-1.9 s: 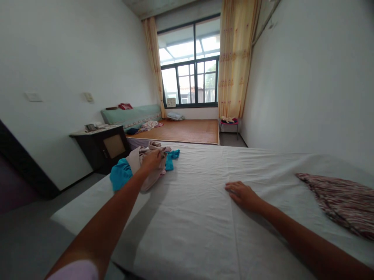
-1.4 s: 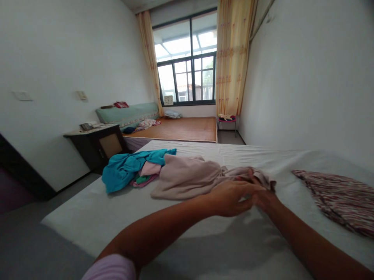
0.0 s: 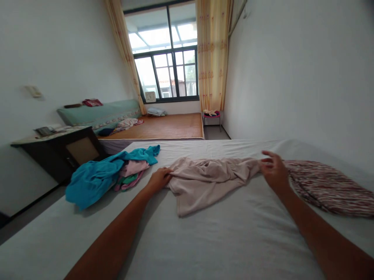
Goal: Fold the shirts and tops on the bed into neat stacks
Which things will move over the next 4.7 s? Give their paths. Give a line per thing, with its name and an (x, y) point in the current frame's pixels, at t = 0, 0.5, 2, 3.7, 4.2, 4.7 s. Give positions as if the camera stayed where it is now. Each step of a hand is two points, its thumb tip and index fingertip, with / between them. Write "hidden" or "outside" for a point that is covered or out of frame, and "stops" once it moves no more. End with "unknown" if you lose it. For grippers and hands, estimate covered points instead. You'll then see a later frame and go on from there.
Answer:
beige short-sleeved shirt: (207, 180) (207, 186) (216, 197) (204, 187) (205, 185) (207, 181)
left hand: (172, 176)/(174, 173) (164, 181)/(163, 186) (179, 197)/(189, 180) (162, 162)/(160, 157) (173, 180)/(175, 171) unknown
right hand: (249, 169)/(249, 161) (238, 194)/(239, 200) (249, 181)/(250, 167) (278, 149)/(273, 140) (247, 186)/(242, 174) (276, 177)/(272, 174)

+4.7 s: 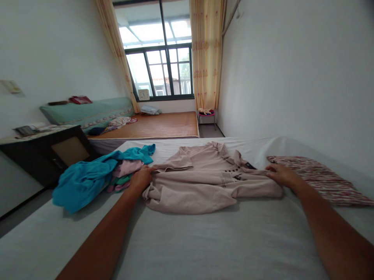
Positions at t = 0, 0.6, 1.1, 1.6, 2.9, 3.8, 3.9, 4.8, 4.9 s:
beige short-sleeved shirt: (203, 179) (205, 180) (203, 172) (203, 169) (210, 193) (210, 179) (211, 179) (207, 182) (207, 182)
right hand: (268, 172)/(265, 169) (252, 171)/(251, 168) (255, 174)/(254, 176) (249, 182)/(242, 172) (260, 180)/(260, 182) (255, 175)/(254, 167) (255, 177)/(251, 167) (221, 153)/(229, 149) (220, 148)/(227, 147)

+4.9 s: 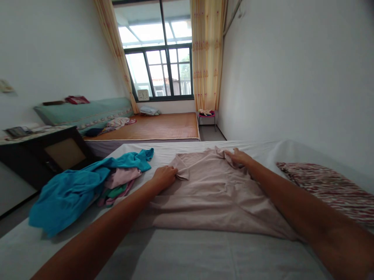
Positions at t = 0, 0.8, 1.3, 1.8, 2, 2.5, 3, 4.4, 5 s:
beige short-sleeved shirt: (210, 193) (203, 190) (204, 186) (206, 190) (205, 193) (197, 192) (203, 199) (206, 194) (204, 192)
left hand: (175, 176)/(176, 175) (151, 161)/(152, 158) (139, 196)/(137, 186) (123, 225)/(129, 217) (109, 263)/(117, 258) (130, 213)/(140, 209) (105, 242)/(123, 224) (121, 227)/(129, 214) (120, 227)/(129, 215)
right hand: (224, 154)/(232, 152) (232, 154)/(228, 153) (255, 191)/(254, 179) (261, 189)/(257, 185) (258, 193)/(256, 185) (259, 193)/(255, 192) outside/(281, 273) (259, 172)/(261, 169) (266, 169)/(260, 163)

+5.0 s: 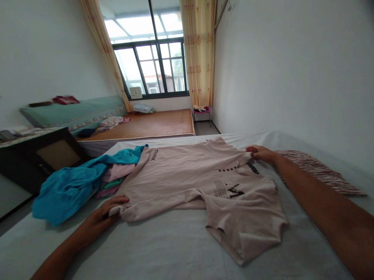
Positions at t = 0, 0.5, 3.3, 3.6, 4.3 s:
beige short-sleeved shirt: (196, 180) (195, 180) (195, 172) (194, 171) (188, 176)
left hand: (119, 214)/(127, 204) (119, 214)/(127, 203) (137, 178)/(136, 167) (122, 184)/(126, 177) (131, 188)/(132, 184)
right hand: (252, 157)/(246, 152) (248, 160)/(246, 159) (260, 178)/(265, 183) (270, 173)/(275, 180) (240, 182)/(230, 176)

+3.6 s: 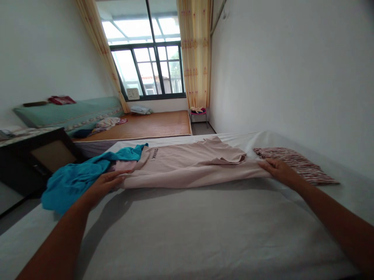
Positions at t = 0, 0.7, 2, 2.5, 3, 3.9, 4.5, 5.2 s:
beige short-sleeved shirt: (193, 165) (187, 170) (195, 167) (201, 185) (200, 185) (201, 183) (204, 190) (202, 190)
left hand: (127, 177)/(130, 172) (134, 182)/(134, 179) (130, 186)/(143, 182) (138, 203)/(147, 195) (150, 170)/(151, 170) (142, 169)/(146, 169) (138, 187)/(146, 183) (163, 176)/(166, 172)
right hand: (259, 165)/(264, 172) (234, 175)/(225, 170) (262, 175)/(244, 171) (265, 183)/(254, 179) (230, 151)/(228, 153) (242, 155)/(240, 155) (250, 181)/(252, 186) (227, 166)/(223, 165)

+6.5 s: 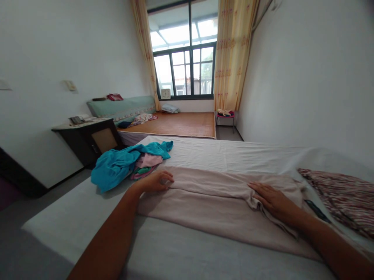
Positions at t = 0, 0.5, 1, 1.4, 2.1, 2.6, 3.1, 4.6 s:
beige short-sleeved shirt: (221, 202) (221, 203) (222, 203) (222, 203) (222, 203) (222, 203) (226, 203) (249, 208)
left hand: (168, 188)/(174, 183) (167, 178)/(170, 180) (187, 185)/(190, 176) (175, 177)/(176, 169) (169, 176)/(170, 169) (163, 176)/(163, 170) (159, 175)/(153, 179) (227, 185)/(226, 178)
right hand: (254, 198)/(247, 187) (256, 197)/(248, 187) (255, 197)/(248, 186) (264, 192)/(262, 183) (252, 213)/(240, 200) (253, 213)/(240, 199) (254, 214)/(241, 200) (264, 195)/(255, 191)

